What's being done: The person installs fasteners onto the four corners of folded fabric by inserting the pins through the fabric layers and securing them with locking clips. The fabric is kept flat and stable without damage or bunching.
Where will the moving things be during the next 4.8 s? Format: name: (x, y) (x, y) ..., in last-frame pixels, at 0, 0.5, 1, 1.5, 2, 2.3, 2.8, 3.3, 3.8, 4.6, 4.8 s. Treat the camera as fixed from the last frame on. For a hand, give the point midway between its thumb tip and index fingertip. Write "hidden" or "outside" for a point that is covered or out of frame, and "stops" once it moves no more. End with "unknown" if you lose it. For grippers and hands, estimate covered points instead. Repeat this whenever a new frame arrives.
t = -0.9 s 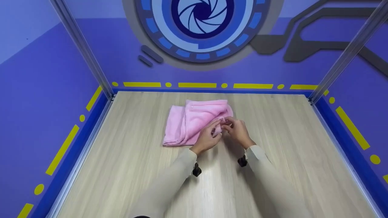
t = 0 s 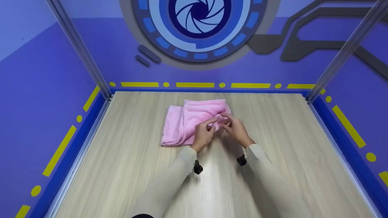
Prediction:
small blue pin fastener: hidden hidden (195, 155) (196, 153) (196, 152) (199, 136) (205, 128) (212, 125) (214, 126) stops
left hand: (219, 124) (221, 126) (214, 131) (203, 154) (201, 153) (205, 139) (210, 130) (217, 127) stops
right hand: (222, 122) (221, 126) (222, 130) (224, 133) (226, 133) (228, 132) (227, 131) (224, 129) stops

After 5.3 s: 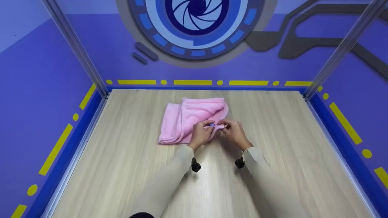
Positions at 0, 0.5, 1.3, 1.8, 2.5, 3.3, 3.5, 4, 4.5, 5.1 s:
small blue pin fastener: (212, 125) (214, 125) (217, 127) (223, 137) stops
left hand: (216, 126) (216, 125) (215, 126) (208, 126) (197, 118) (187, 103) (187, 105) (188, 107) (192, 104) (219, 122)
right hand: (221, 128) (221, 128) (224, 131) (227, 142) (236, 136) (246, 128) (248, 128) (250, 131) (251, 131) (247, 131)

